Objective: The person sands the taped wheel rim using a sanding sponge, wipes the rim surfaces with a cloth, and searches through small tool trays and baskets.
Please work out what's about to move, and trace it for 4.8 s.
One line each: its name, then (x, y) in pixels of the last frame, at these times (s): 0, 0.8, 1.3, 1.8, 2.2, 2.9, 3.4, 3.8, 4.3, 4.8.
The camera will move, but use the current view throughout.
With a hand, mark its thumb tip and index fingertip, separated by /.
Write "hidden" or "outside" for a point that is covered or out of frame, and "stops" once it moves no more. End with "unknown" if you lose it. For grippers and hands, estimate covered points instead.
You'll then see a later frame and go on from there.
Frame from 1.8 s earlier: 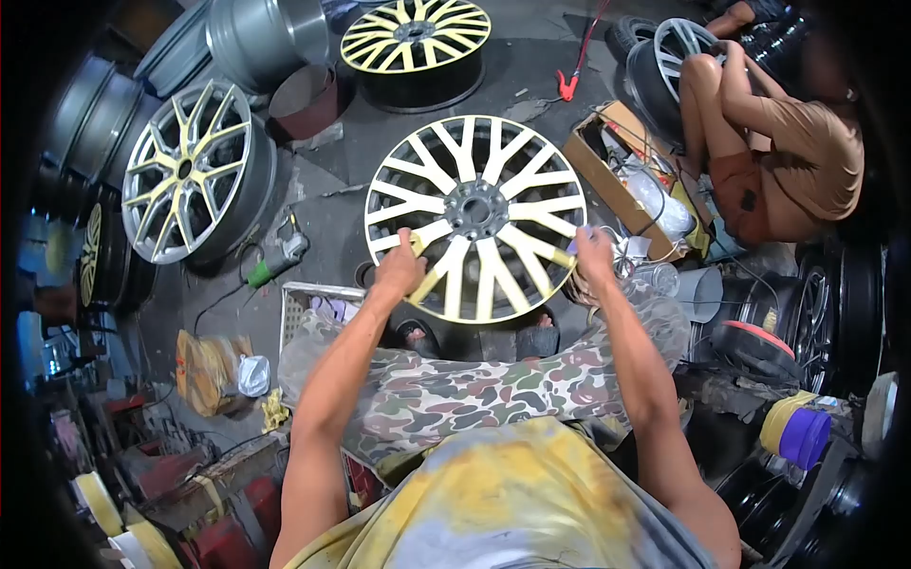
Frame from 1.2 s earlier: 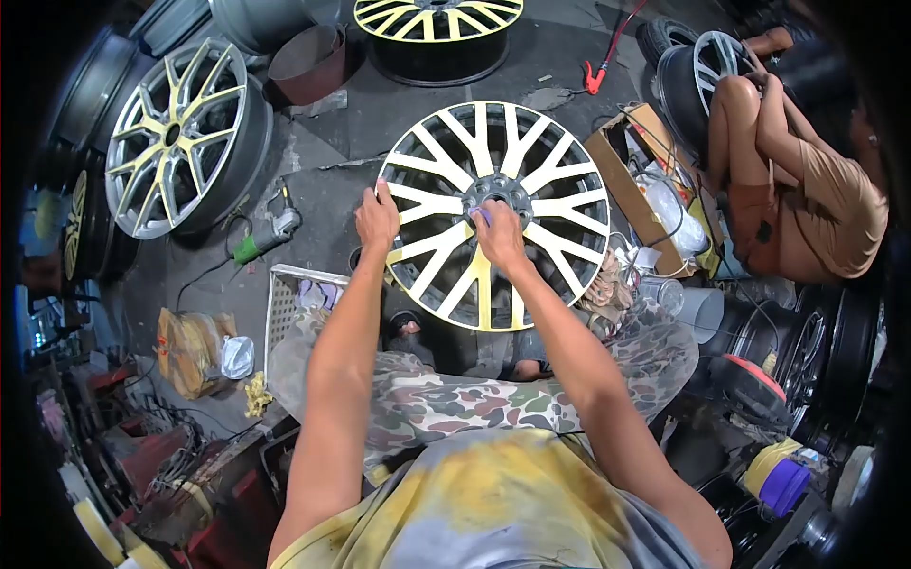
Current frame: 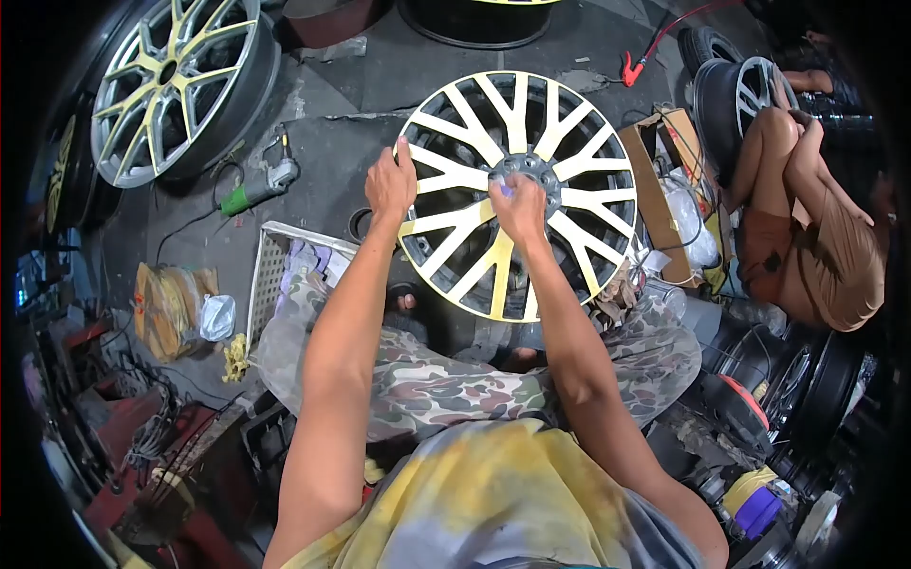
small purple sanding sponge: (505, 189) (506, 189) (505, 187) (507, 195) (506, 183) (506, 190) (506, 197) (506, 187) (534, 181) (504, 184)
right hand: (493, 185)/(507, 189) (496, 184)/(507, 188) (492, 182)/(504, 183) (495, 183)/(506, 184) (494, 173)/(505, 176) (498, 179)/(508, 182) (499, 183)/(508, 185) (495, 177)/(506, 178) (522, 166)/(531, 172) (494, 172)/(503, 166)

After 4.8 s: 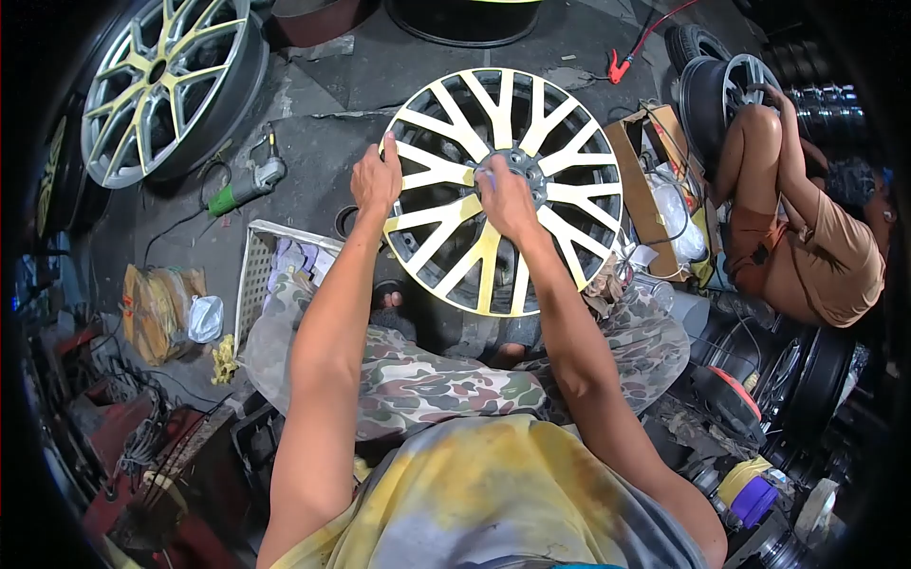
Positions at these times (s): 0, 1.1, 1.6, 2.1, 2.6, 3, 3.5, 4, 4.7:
small purple sanding sponge: (490, 179) (671, 284) (663, 286) (656, 270) (649, 267) (649, 272) (644, 270) (705, 266) (700, 265)
beige cloth rag: (605, 286) (605, 286) (605, 286) (605, 286) (605, 286) (605, 286) (605, 286) (605, 286) (647, 256)
left hand: (391, 132)/(382, 151) (487, 323)/(475, 301) (461, 311)/(460, 302) (473, 309)/(469, 302) (392, 239)/(393, 200) (385, 233)/(395, 196) (388, 240)/(399, 202) (383, 235)/(393, 201) (373, 189)/(368, 186)
right hand: (480, 167)/(489, 161) (664, 276)/(670, 278) (658, 280)/(670, 275) (654, 268)/(658, 259) (648, 264)/(652, 258) (647, 269)/(651, 261) (642, 268)/(647, 259) (700, 263)/(694, 259) (672, 245)/(669, 248)

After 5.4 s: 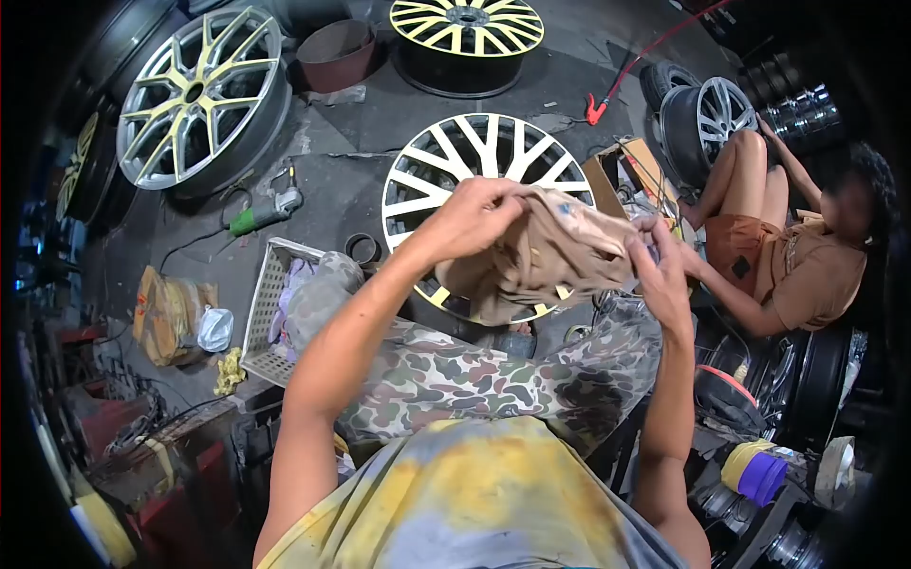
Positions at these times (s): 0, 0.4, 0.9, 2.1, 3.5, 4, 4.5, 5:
small purple sanding sponge: (645, 239) (546, 261) hidden hidden hidden hidden hidden hidden
beige cloth rag: (538, 256) (523, 244) (574, 273) (492, 254) (489, 255) (485, 259) (499, 254) (495, 262)
left hand: (520, 199)/(530, 196) (546, 210)/(534, 209) (425, 153)/(422, 142) (322, 145)/(320, 151) (347, 168)/(341, 166) (353, 178)/(347, 170) (379, 182)/(374, 175) (482, 159)/(504, 188)
right hand: (630, 236)/(629, 230) (511, 260)/(518, 225) (683, 269)/(645, 226) (409, 231)/(410, 221) (399, 249)/(399, 247) (380, 254)/(391, 239) (405, 232)/(405, 224) (488, 214)/(471, 224)

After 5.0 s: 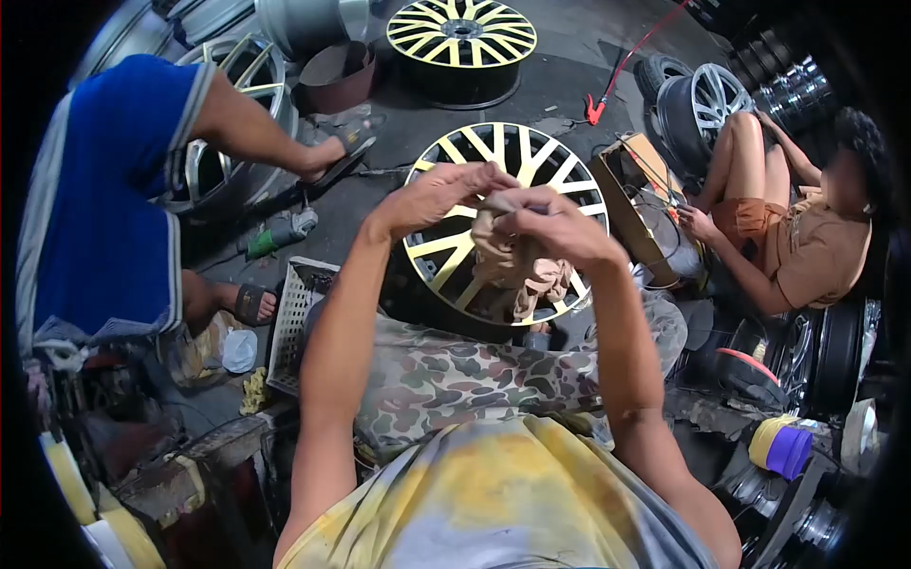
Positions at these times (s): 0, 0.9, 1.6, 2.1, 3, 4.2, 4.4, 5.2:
dark wheel rim with yellow-taped spokes: (505, 220) (505, 220) (505, 220) (504, 218) (541, 247) (506, 174) (508, 173) (509, 162)
beige cloth rag: (512, 259) (746, 220) (738, 254) (734, 322) (656, 333) (534, 264) (428, 252) (460, 232)
left hand: (492, 163)/(514, 189) (850, 168)/(831, 170) (846, 197)/(832, 197) (486, 312)/(488, 296) (573, 187)/(560, 183) (523, 57)/(490, 50) (522, 58)/(489, 53) (516, 51)/(478, 45)
right hand: (502, 213)/(487, 224) (679, 268)/(665, 230) (686, 267)/(689, 245) (788, 314)/(773, 275) (706, 278)/(705, 271) (487, 196)/(484, 181) (481, 196)/(478, 181) (494, 176)/(500, 167)

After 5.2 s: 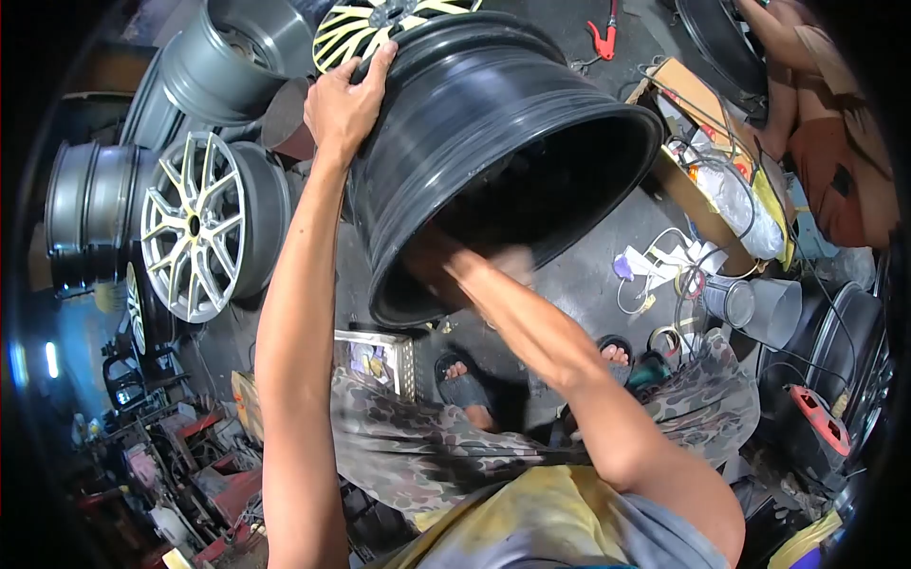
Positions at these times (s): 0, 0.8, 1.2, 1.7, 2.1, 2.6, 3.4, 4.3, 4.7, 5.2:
dark wheel rim with yellow-taped spokes: (498, 164) (472, 176) (441, 185) (411, 190) (453, 157) (475, 162) (438, 176) (580, 314) (559, 460) (548, 347)
beige cloth rag: (463, 273) (503, 250) (548, 234) (511, 272) (528, 263) (524, 257) hidden (656, 493) (674, 473) (653, 402)
left hand: (395, 45)/(360, 57) (404, 48)/(376, 64) (399, 43)/(377, 64) (413, 38)/(392, 60) (410, 44)/(387, 58) (418, 39)/(395, 55) (423, 51)/(399, 80) (569, 87)/(501, 103) (557, 268)/(504, 273) (411, 307)/(412, 253)
right hand: (486, 187)/(492, 170) (534, 93)/(543, 69) (563, 117)/(572, 95) (466, 237)/(465, 217) (510, 192)/(515, 180) (444, 213)/(448, 204) (526, 162)/(530, 162) (710, 441)/(697, 424) (761, 399)/(744, 377) (584, 403)/(593, 392)

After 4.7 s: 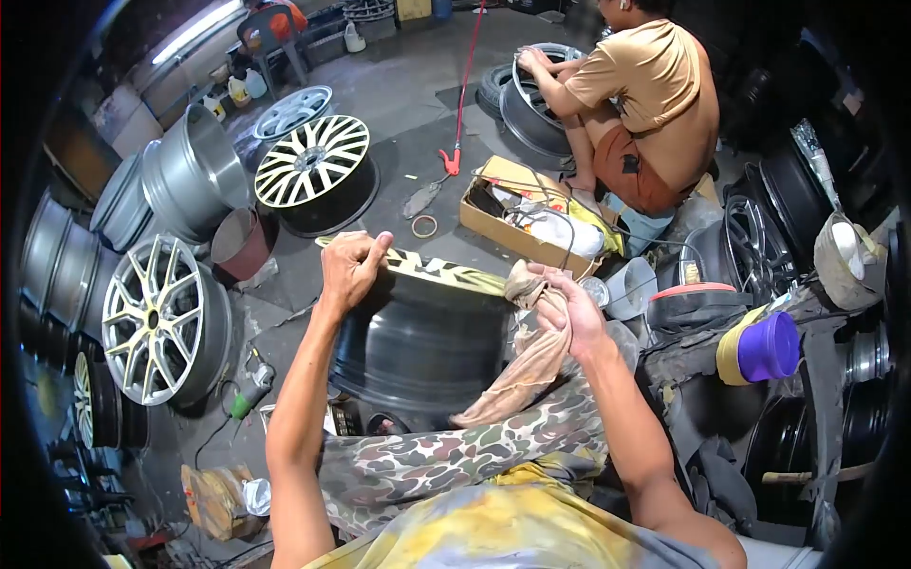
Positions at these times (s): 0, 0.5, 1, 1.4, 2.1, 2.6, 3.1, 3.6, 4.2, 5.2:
dark wheel rim with yellow-taped spokes: (420, 330) (413, 316) (389, 322) (384, 321) (384, 318) (387, 317) (389, 313) (385, 311) (388, 310) (387, 322)
beige cloth rag: (527, 346) (531, 369) (496, 387) (500, 384) (464, 393) (484, 385) (484, 378) (493, 401) (504, 379) (504, 383)
left hand: (390, 235)/(373, 255) (331, 282)/(331, 265) (287, 279)/(291, 269) (282, 276)/(289, 271) (283, 277)/(291, 275) (290, 268)/(294, 263) (294, 262)/(299, 262) (287, 246)/(307, 247) (303, 241)/(309, 242) (280, 285)/(277, 293)
right hand: (552, 270)/(529, 265) (470, 378)/(476, 372) (457, 413)/(464, 410) (464, 410)/(470, 408) (459, 392)/(457, 383) (429, 398)/(423, 398) (469, 394)/(467, 388) (488, 359)/(482, 354) (495, 365)/(490, 357) (483, 294)/(493, 308)

